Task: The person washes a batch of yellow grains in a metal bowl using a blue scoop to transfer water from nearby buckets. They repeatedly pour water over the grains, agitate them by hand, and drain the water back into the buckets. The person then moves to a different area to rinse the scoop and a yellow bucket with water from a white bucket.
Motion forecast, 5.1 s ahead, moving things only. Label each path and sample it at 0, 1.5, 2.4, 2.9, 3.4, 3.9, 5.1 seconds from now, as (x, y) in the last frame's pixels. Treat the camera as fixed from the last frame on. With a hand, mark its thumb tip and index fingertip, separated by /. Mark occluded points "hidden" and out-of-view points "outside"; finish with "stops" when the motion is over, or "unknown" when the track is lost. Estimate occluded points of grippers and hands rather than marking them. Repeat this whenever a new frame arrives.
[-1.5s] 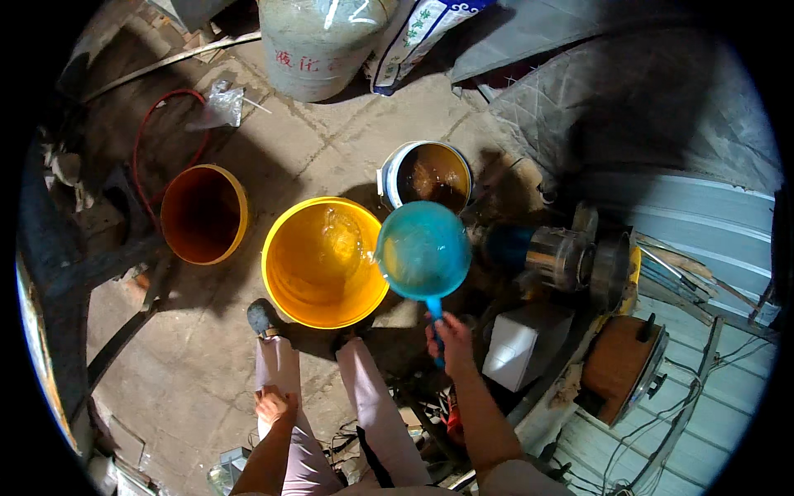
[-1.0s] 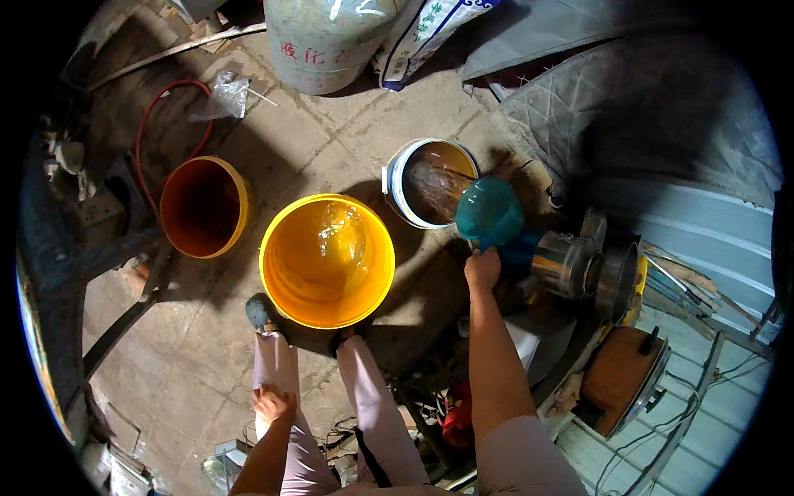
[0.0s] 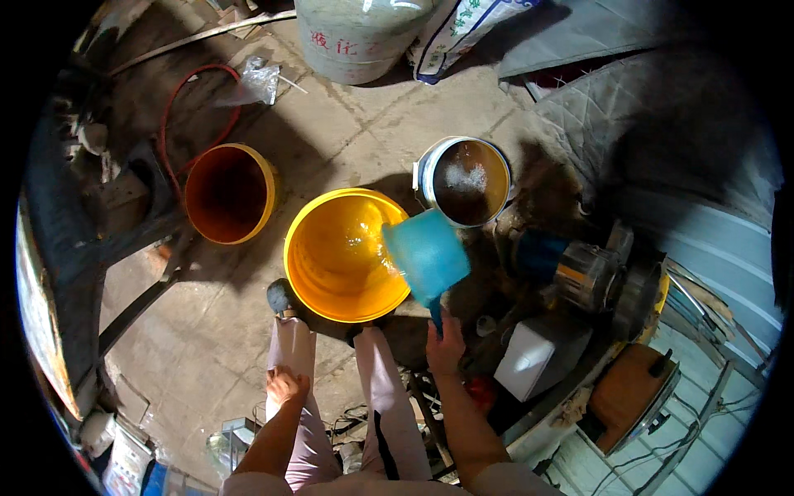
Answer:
blue plastic scoop: (427, 255) (432, 215) (334, 167) (306, 144) (300, 126) (282, 125) (254, 118)
large yellow bucket: (347, 255) (321, 239) (283, 237) (271, 238) (270, 233) (235, 237) (250, 244)
left hand: (300, 378)/(290, 373) (287, 288)/(287, 282) (257, 275)/(264, 279) (242, 266)/(262, 275) (235, 266)/(258, 275) (217, 300)/(242, 308) (260, 388)/(269, 397)
right hand: (435, 322)/(445, 308) (390, 262)/(385, 263) (274, 259)/(287, 257) (257, 241)/(271, 239) (248, 227)/(264, 229) (233, 219)/(246, 232) (210, 203)/(219, 214)

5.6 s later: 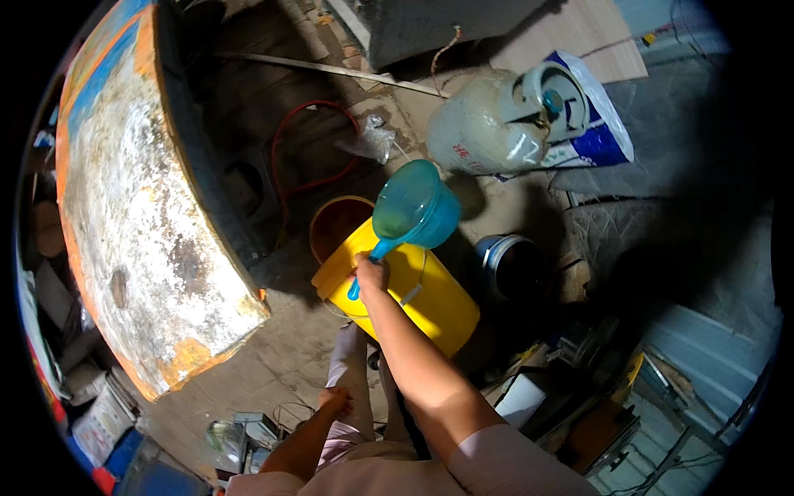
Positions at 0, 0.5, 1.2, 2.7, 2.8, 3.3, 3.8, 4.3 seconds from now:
blue plastic scoop: (414, 206) (483, 303) (485, 422) (472, 413) (472, 414) (479, 406) (497, 324) (387, 253)
large yellow bucket: (403, 291) (432, 313) (516, 383) (520, 362) (519, 363) (529, 353) (528, 346) (528, 346)
left hand: (346, 391)/(351, 398) (345, 394)/(347, 400) (395, 374)/(390, 376) (419, 338)/(414, 338) (422, 334)/(415, 337) (416, 334)/(410, 337) (487, 348)/(479, 348) (405, 295)/(403, 301)
right hand: (357, 253)/(358, 260) (434, 335)/(436, 336) (475, 399)/(472, 396) (472, 380)/(463, 378) (470, 378)/(463, 378) (479, 374)/(471, 368) (486, 357)/(481, 358) (494, 240)/(495, 233)

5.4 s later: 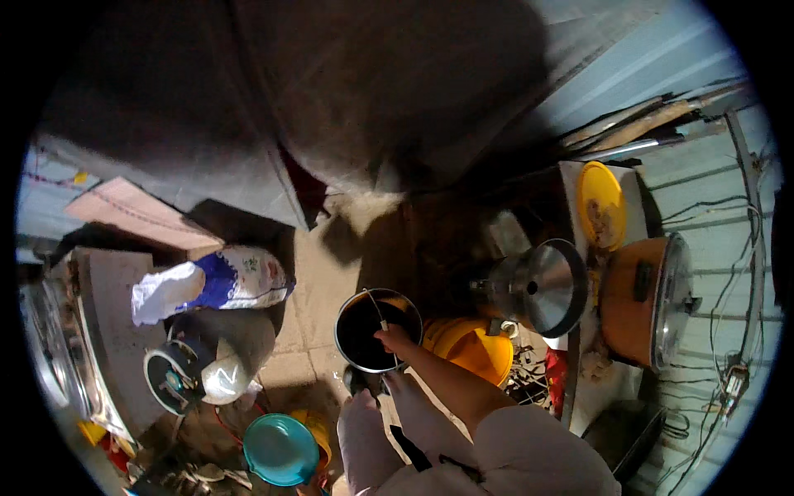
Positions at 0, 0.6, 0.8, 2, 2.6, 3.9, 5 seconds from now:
blue plastic scoop: (280, 449) (248, 366) (250, 362) (283, 325) (294, 321) (284, 324) (172, 13)
white bucket: (377, 330) (420, 240) (431, 220) (465, 227) (472, 217) (458, 231) (479, 217)
left hand: (312, 464)/(318, 468) (276, 403)/(277, 405) (281, 398)/(283, 400) (311, 365)/(313, 367) (317, 361)/(319, 363) (300, 363)/(297, 361) (295, 24)/(283, 7)
right hand: (374, 331)/(380, 337) (436, 234)/(436, 250) (450, 214)/(452, 228) (492, 224)/(492, 230) (495, 217)/(491, 219) (451, 262)/(443, 266) (569, 69)/(602, 74)

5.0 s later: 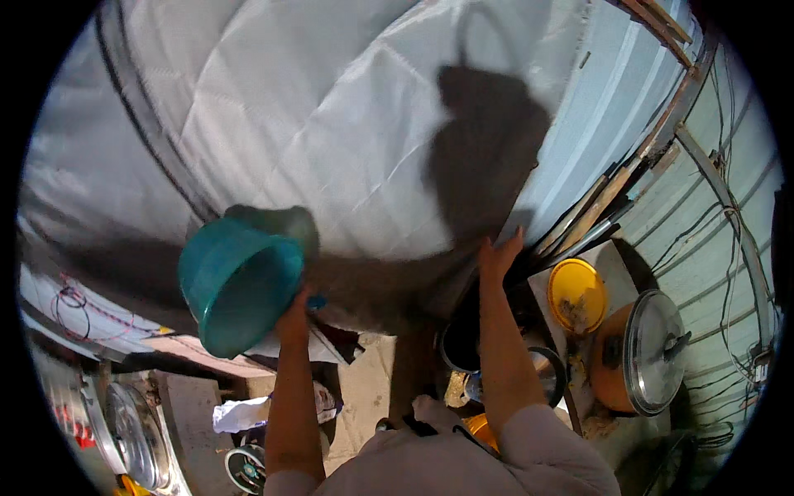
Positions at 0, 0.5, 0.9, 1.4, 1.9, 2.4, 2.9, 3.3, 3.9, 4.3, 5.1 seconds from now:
blue plastic scoop: (238, 285) (294, 248) (287, 255) (308, 264) (342, 195) (390, 229) (484, 260) (554, 209) (562, 191) (519, 231) (390, 186)
gray quilted door curtain: (360, 149) (327, 97) (323, 97) (380, 115) (418, 130) (582, 140) (619, 132) (658, 134) (659, 146) (652, 168) (620, 89)
left hand: (306, 292)/(296, 275) (368, 256)/(366, 235) (354, 273)/(354, 253) (386, 280)/(385, 260) (444, 241)/(446, 228) (451, 281)/(446, 268) (502, 297)/(495, 281) (570, 235)/(564, 227) (575, 211)/(575, 205) (510, 271)/(507, 267) (465, 212)/(458, 191)
right hand: (487, 235)/(515, 224) (387, 259)/(404, 220) (396, 241)/(398, 237) (457, 262)/(453, 255) (483, 267)/(477, 232) (568, 191)/(587, 183) (586, 196)/(598, 191) (640, 222)/(649, 213) (627, 214)/(634, 205) (601, 204)/(609, 196) (571, 176)/(578, 167)

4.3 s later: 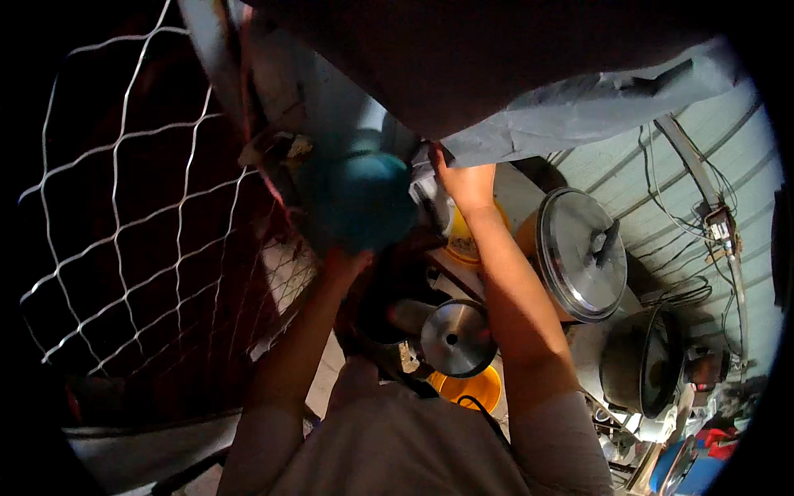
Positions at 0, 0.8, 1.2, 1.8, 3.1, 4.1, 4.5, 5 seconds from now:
blue plastic scoop: (362, 202) (183, 267) (245, 194) (253, 179) (286, 177) (208, 80) (234, 49) (238, 34)
gray quilted door curtain: (496, 74) outside outside outside outside hidden hidden hidden
pink cord with clip: (263, 180) (263, 180) hidden hidden (429, 232) hidden hidden hidden
left hand: (371, 251)/(367, 247) (265, 247)/(249, 226) (297, 177)/(288, 176) (291, 177)/(267, 178) (413, 186)/(407, 175) (312, 39)/(299, 44) (348, 52)/(334, 39) (355, 36)/(309, 36)
right hand: (438, 145)/(445, 130) (386, 123)/(392, 107) (382, 124)/(399, 105) (412, 131)/(419, 110) (425, 199)/(421, 186) unknown

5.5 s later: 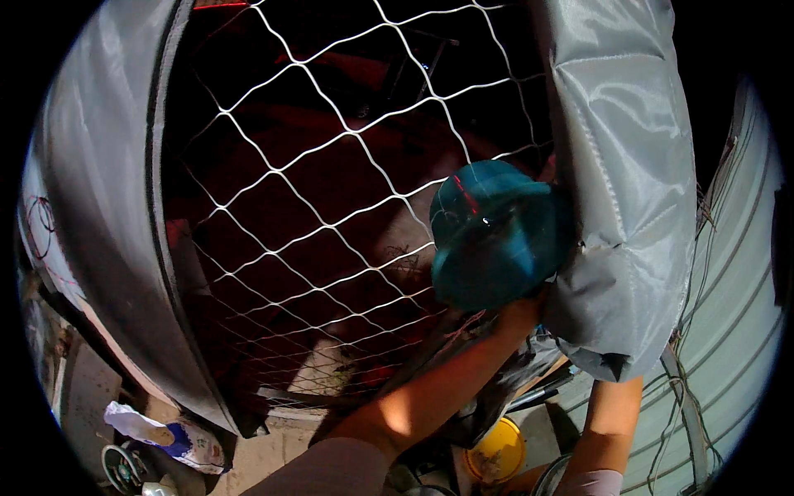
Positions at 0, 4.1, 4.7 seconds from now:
blue plastic scoop: (500, 236) (156, 375) hidden
left hand: (545, 295)/(542, 280) (248, 386)/(262, 382) (64, 275)/(61, 262)

